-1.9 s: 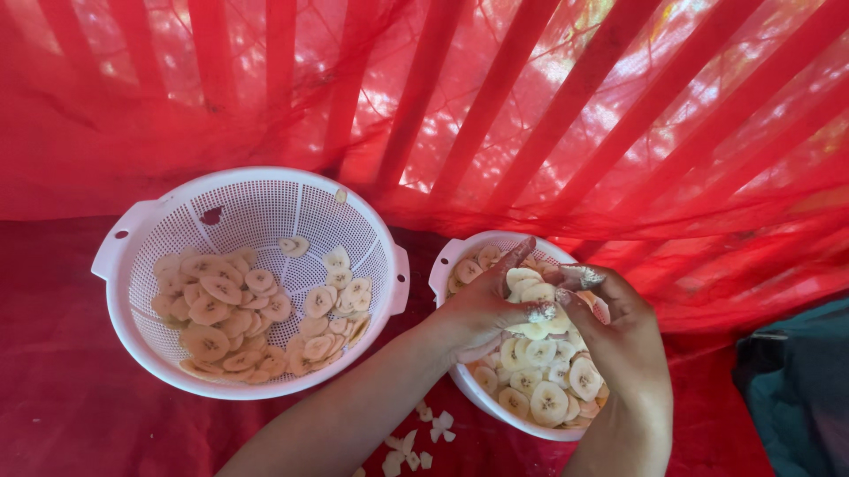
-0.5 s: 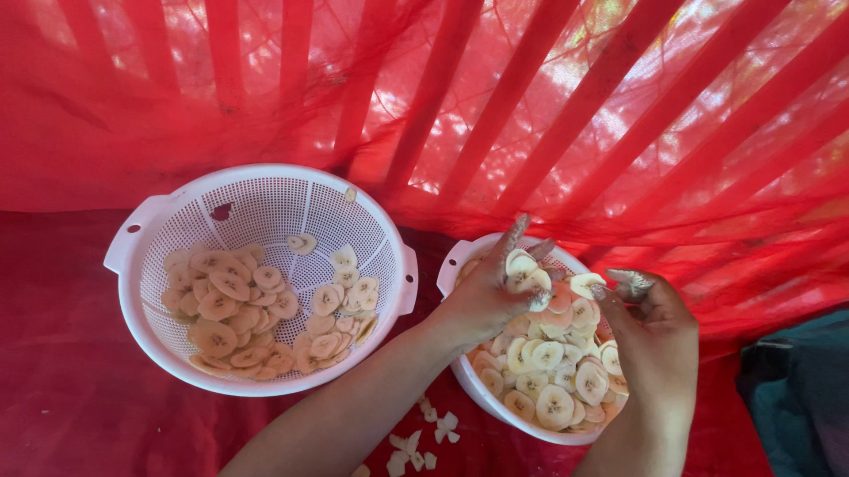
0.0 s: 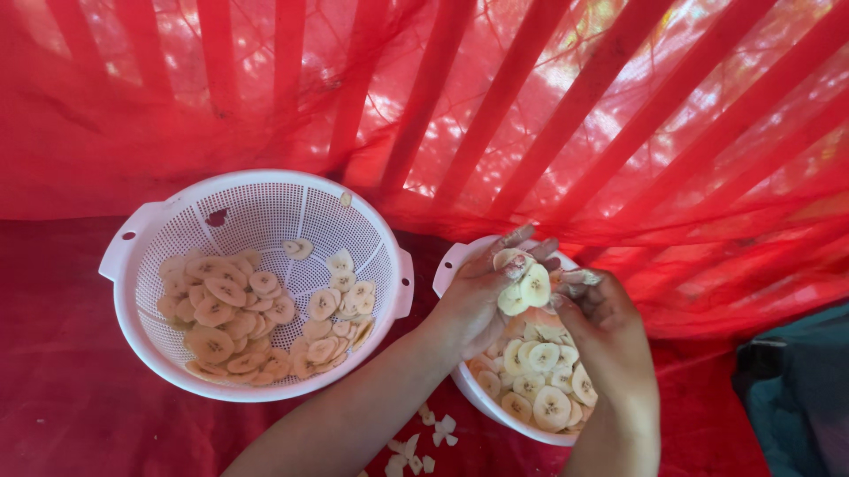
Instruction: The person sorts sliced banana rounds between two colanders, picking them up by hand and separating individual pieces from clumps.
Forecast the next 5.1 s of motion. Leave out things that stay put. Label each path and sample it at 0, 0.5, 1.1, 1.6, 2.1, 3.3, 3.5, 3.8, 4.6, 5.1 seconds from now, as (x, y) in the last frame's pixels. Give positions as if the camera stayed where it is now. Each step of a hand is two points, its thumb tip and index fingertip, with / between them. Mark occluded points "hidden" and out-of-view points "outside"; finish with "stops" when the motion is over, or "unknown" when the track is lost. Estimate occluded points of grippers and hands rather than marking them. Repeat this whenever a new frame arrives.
clump of banana slices: (524, 282) (523, 284) (533, 321) (543, 291) (543, 286) (523, 280) (539, 302) (577, 290) hidden hidden
left hand: (518, 259)/(532, 229) (523, 262)/(543, 240) (531, 278)/(563, 287) (551, 299)/(558, 276) (538, 281)/(547, 280) (508, 240)/(537, 254) (531, 260)/(551, 260) (509, 228)/(518, 206) (287, 253)/(272, 252) (245, 274)/(243, 264)
right hand: (562, 300)/(567, 279) (580, 302)/(583, 289) (548, 321)/(556, 290) (609, 307)/(614, 296) (622, 308)/(635, 287) (568, 317)/(572, 302) (555, 307)/(563, 287) (596, 300)/(600, 283) (586, 291)/(584, 283) (592, 294)/(589, 282)

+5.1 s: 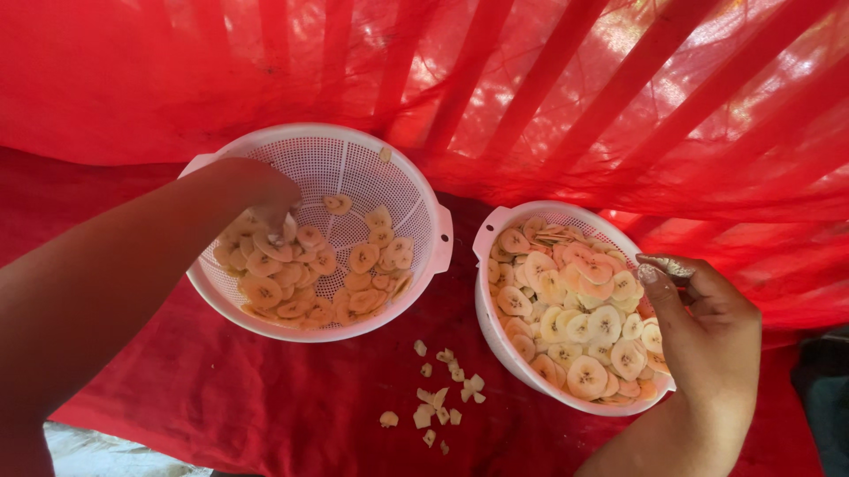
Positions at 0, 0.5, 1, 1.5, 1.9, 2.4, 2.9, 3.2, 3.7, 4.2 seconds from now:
clump of banana slices: (265, 241) (263, 235) (434, 203) (603, 251) (597, 217) (602, 252) (614, 290) (613, 299) (596, 250) (588, 228)
left hand: (293, 234)/(291, 225) (287, 227)/(298, 211) (455, 210)/(433, 210) (592, 236)/(610, 218) (578, 205)/(597, 192) (595, 276)/(617, 227) (599, 304)/(641, 254) (592, 312)/(640, 263) (583, 240)/(601, 212) (580, 222)/(600, 201)
right hand: (651, 273)/(648, 261) (651, 273)/(648, 261) (599, 282)/(607, 256) (691, 276)/(700, 252) (611, 270)/(624, 247) (623, 278)/(639, 241) (628, 300)/(641, 256) (634, 306)/(643, 273) (703, 289)/(710, 266) (586, 267)/(607, 262)

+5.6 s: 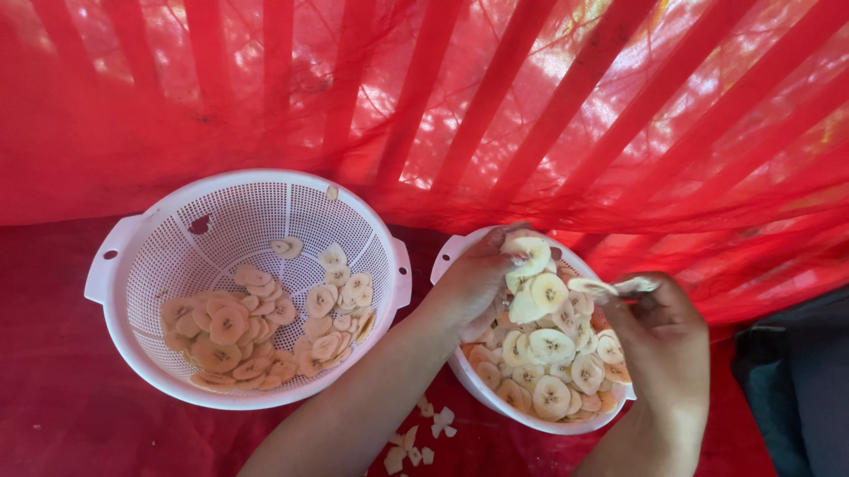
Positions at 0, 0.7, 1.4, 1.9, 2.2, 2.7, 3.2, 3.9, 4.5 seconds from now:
clump of banana slices: (533, 277) (527, 265) (528, 256) (539, 266) (549, 281) (543, 271) (522, 235) (514, 229) (543, 274)
left hand: (524, 256)/(533, 230) (536, 279)/(516, 207) (538, 273)/(513, 199) (535, 283)/(546, 226) (548, 296)/(572, 261) (529, 280)/(550, 245) (517, 238)/(527, 213) (516, 236)/(516, 204) (550, 296)/(557, 233)
right hand: (600, 297)/(612, 284) (560, 291)/(562, 277) (568, 288)/(575, 269) (577, 296)/(584, 276) (566, 292)/(582, 261) (614, 298)/(624, 283) (617, 299)/(614, 286) (505, 383)/(512, 365) (569, 305)/(566, 298)

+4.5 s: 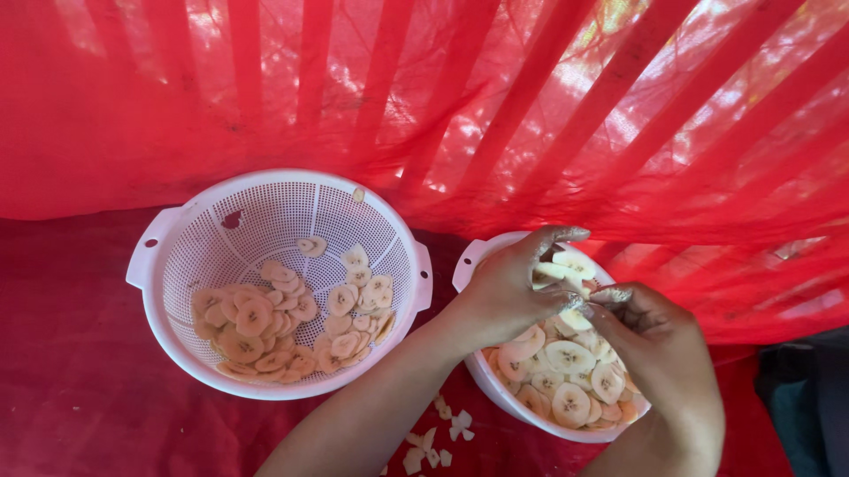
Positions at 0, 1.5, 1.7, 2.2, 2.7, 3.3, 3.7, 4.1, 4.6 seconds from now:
clump of banana slices: (565, 276) (551, 244) (561, 252) (565, 263) (573, 282) (564, 287) hidden hidden hidden
left hand: (572, 298)/(580, 234) (529, 228)/(554, 216) (538, 229)/(569, 233) (563, 278)/(581, 247) (552, 290)/(575, 245) (548, 284)/(568, 231) (493, 181)/(495, 158) (263, 307)/(266, 289) (236, 340)/(267, 296)
right hand: (591, 308)/(588, 300) (534, 325)/(542, 297) (550, 302)/(564, 267) (622, 275)/(628, 259) (604, 281)/(614, 266) (588, 288)/(594, 269) (610, 296)/(613, 282) (636, 293)/(644, 280) (641, 289)/(644, 278)

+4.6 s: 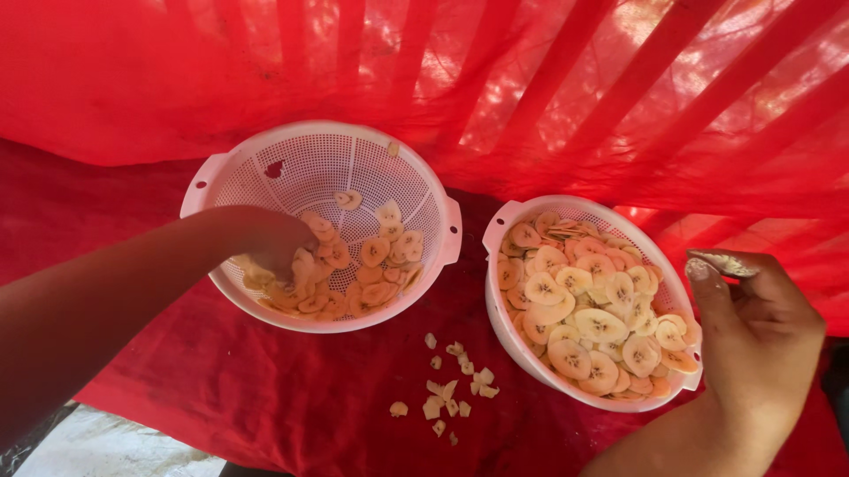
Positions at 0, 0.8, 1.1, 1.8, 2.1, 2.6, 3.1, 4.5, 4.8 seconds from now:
clump of banana slices: (285, 269) (611, 223) (613, 241) (597, 244) (588, 237) (577, 262) (579, 273) (583, 239) (582, 240)
left hand: (282, 289)/(312, 252) (581, 224)/(613, 198) (581, 243)/(607, 218) (584, 243)/(609, 221) (576, 242)/(595, 213) (591, 257)/(608, 240) (591, 272)/(612, 257) (577, 235)/(591, 212) (580, 234)/(593, 212)
right hand: (699, 270)/(704, 258) (633, 269)/(652, 234) (614, 258)/(645, 232) (639, 266)/(654, 259) (692, 262)/(712, 246) (607, 273)/(610, 237) (608, 264)/(618, 234) (634, 261)/(648, 248) (633, 264)/(644, 243)

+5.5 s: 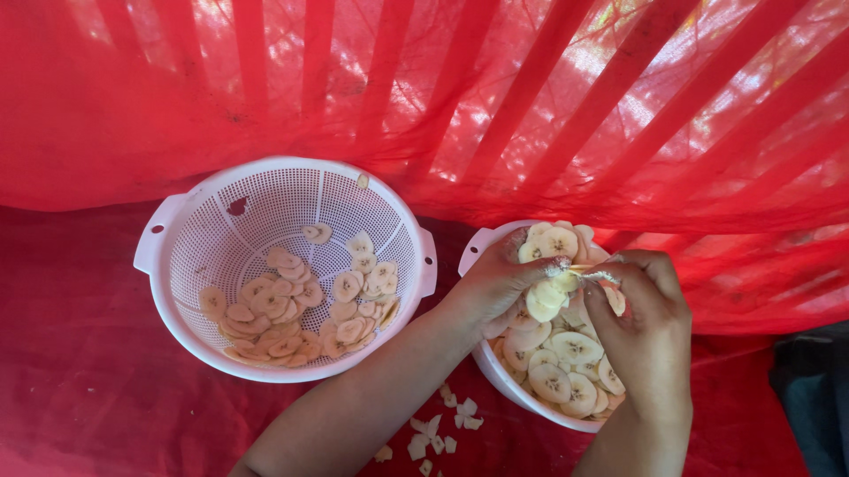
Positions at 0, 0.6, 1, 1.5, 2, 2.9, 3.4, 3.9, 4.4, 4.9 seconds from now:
clump of banana slices: (553, 265) (557, 260) (551, 251) (559, 267) (553, 251) (554, 251) (556, 250) (542, 235) (544, 237) (545, 230)
left hand: (562, 260)/(566, 237) (557, 261)/(559, 232) (558, 256)/(554, 221) (565, 277)/(576, 238) (533, 244)/(552, 223) (559, 266)/(566, 217) (561, 266)/(562, 217) (542, 244)/(539, 205) (546, 251)/(547, 198) (542, 260)/(552, 201)
right hand: (588, 284)/(595, 271) (656, 266)/(674, 257) (592, 275)/(611, 252) (586, 271)/(600, 259) (641, 267)/(653, 250) (609, 275)/(618, 256) (589, 284)/(593, 274) (623, 274)/(624, 262) (605, 274)/(620, 256) (629, 275)/(630, 260)

